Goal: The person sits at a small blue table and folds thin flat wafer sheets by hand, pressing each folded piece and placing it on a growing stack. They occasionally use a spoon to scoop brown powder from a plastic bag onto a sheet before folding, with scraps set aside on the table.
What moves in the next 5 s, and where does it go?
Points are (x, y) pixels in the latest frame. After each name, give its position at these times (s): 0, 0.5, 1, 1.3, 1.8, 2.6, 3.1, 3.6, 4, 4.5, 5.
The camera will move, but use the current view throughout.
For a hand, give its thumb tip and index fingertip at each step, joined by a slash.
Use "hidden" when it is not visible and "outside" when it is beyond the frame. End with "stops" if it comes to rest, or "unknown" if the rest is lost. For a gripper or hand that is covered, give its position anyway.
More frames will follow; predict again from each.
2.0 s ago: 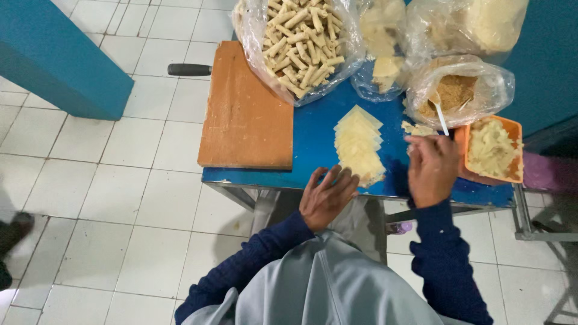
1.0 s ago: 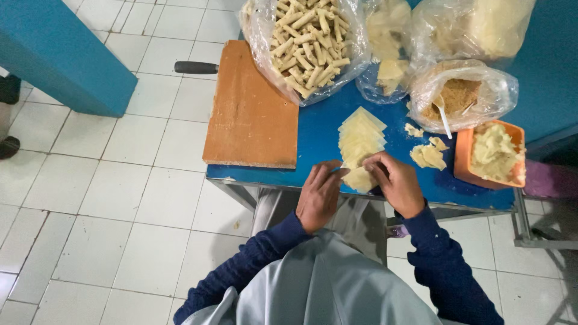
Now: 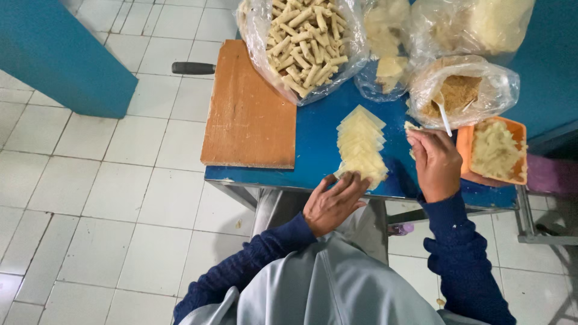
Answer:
torn wafer scrap: (411, 128) (420, 149) (429, 149) (431, 151) hidden hidden hidden hidden hidden hidden hidden
left hand: (362, 205)/(368, 177) (364, 208)/(378, 180) (364, 207)/(376, 180) (363, 206)/(374, 179) (363, 205)/(372, 178) (353, 200)/(357, 178) (353, 195)/(354, 170) (359, 197)/(354, 175) (358, 193)/(354, 173) (350, 182)/(338, 172) (345, 180)/(336, 170)
right hand: (413, 140)/(411, 133) (418, 158)/(425, 149) (437, 158)/(433, 144) (433, 162)/(436, 147) (526, 191)/(523, 175) (388, 182)/(362, 161) (397, 174)/(371, 155) (400, 168)/(362, 153) (447, 129)/(462, 119) (452, 126)/(456, 127) (448, 126)/(448, 121)

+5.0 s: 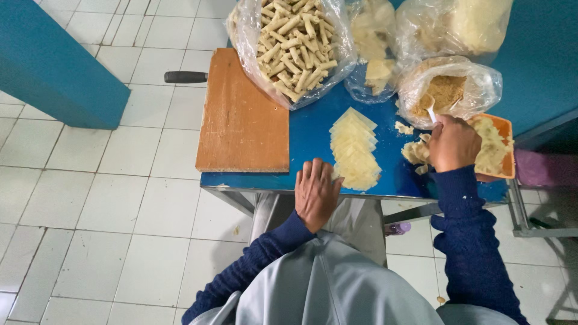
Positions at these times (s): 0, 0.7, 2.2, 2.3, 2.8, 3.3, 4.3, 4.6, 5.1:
white plastic spoon: (432, 114) (423, 140) (449, 98) stops
left hand: (340, 181)/(331, 172) (341, 180)/(337, 175) (351, 188)/(349, 172) (351, 186)/(349, 171) (351, 185)/(349, 171) (358, 205)/(366, 182) (347, 177)/(349, 173) (346, 174)/(348, 172) (353, 177)/(349, 169)
right hand: (438, 124)/(438, 119) (440, 159)/(437, 148) (437, 126)/(436, 115) (408, 156)/(400, 146) (379, 208)/(370, 188) (378, 181)/(381, 175) (365, 171)/(366, 167) (363, 177)/(359, 170) (360, 175)/(359, 170)

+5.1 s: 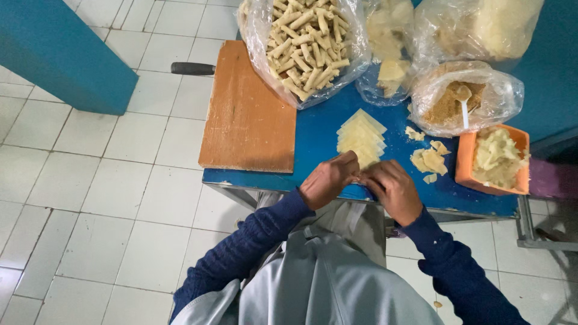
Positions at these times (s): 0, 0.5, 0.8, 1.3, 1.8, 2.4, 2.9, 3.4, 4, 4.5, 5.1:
white plastic spoon: (464, 107) (464, 107) (464, 107) (464, 107) (464, 107) (464, 106) (466, 105) (452, 107) (386, 176) (378, 174) (468, 104)
thin pale wafer sheet: (360, 174) (358, 177) (362, 171) (359, 156) (361, 109) hidden hidden hidden hidden hidden hidden
left hand: (357, 181)/(354, 174) (355, 174)/(356, 170) (357, 175)/(356, 170) (356, 192)/(361, 173) (357, 195)/(365, 174) (357, 195)/(364, 178) (355, 197)/(361, 180) (348, 182)/(345, 166) (347, 174)/(341, 168) (349, 170)/(345, 169) (354, 186)/(354, 167)
right hand: (365, 179)/(364, 174) (363, 178)/(364, 170) (373, 184)/(366, 167) (382, 161)/(363, 138) (372, 103)/(368, 85) (457, 124)/(470, 117) (471, 121)/(471, 116) (459, 122)/(459, 116) (406, 192)/(401, 182) (410, 190)/(395, 179) (478, 127)/(481, 115)

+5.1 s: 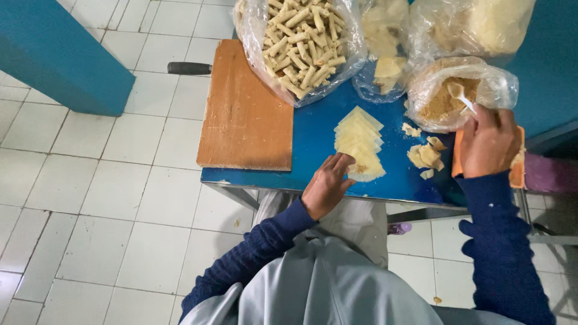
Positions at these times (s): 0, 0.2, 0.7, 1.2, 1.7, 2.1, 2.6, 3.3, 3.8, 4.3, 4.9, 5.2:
white plastic spoon: (464, 99) (446, 105) (446, 105) (446, 105) (446, 105) (446, 105) (446, 105) (446, 105) (446, 105) (450, 105) (453, 106) (442, 119)
thin pale wafer sheet: (365, 167) (365, 167) (365, 167) (361, 169) (362, 164) (360, 164) (361, 160) (358, 158) (354, 146) hidden hidden hidden
left hand: (352, 182)/(352, 163) (354, 178)/(355, 162) (354, 182)/(355, 163) (358, 186)/(355, 167) (351, 164)/(355, 162) (353, 167)/(354, 164) (349, 160)/(352, 159) (354, 172)/(352, 160) (353, 183)/(358, 164) stops
right hand: (474, 122)/(477, 110) (415, 150)/(408, 140) (385, 173)/(388, 168) (373, 173)/(371, 165) (369, 164)/(367, 159) (365, 170)/(366, 163) (365, 165)/(364, 157) (374, 170)/(363, 154) (364, 151)/(354, 124) (426, 67)/(429, 47) (450, 123)/(458, 120) (449, 129)/(449, 127)

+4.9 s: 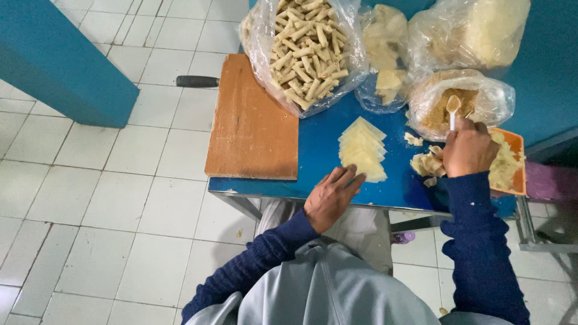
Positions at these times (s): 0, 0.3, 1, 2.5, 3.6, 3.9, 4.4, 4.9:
white plastic spoon: (452, 116) (442, 129) (396, 167) (443, 118) stops
left hand: (357, 191)/(364, 173) (356, 193)/(363, 174) (350, 177)/(340, 164) (353, 178)/(355, 161) (356, 185)/(359, 159) (359, 185)/(360, 159) (361, 184)/(364, 161) (355, 163)/(358, 164)
right hand: (450, 132)/(457, 129) (449, 138)/(449, 136) (414, 183)/(409, 172) (389, 177)/(392, 168) (383, 176)/(380, 167) (374, 180)/(375, 170) (377, 167)/(378, 164) (375, 164)/(378, 163)

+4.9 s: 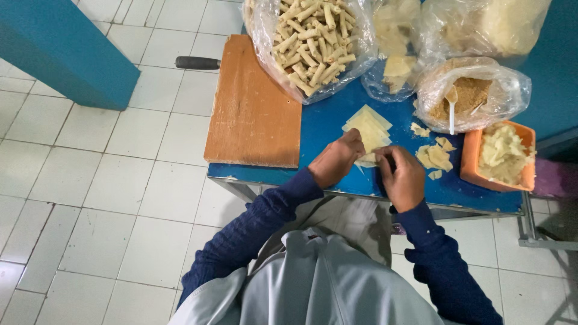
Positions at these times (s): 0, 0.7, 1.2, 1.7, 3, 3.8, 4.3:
left hand: (358, 153)/(361, 154) (363, 159)/(362, 157) (365, 156)/(362, 153) (365, 159)/(363, 151) (360, 176)/(364, 161) stops
right hand: (378, 155)/(382, 154) (370, 159)/(374, 156) (372, 157)/(373, 153) (370, 156)/(374, 150) (446, 89)/(448, 81) (454, 130)/(455, 125) (465, 133)/(464, 128)

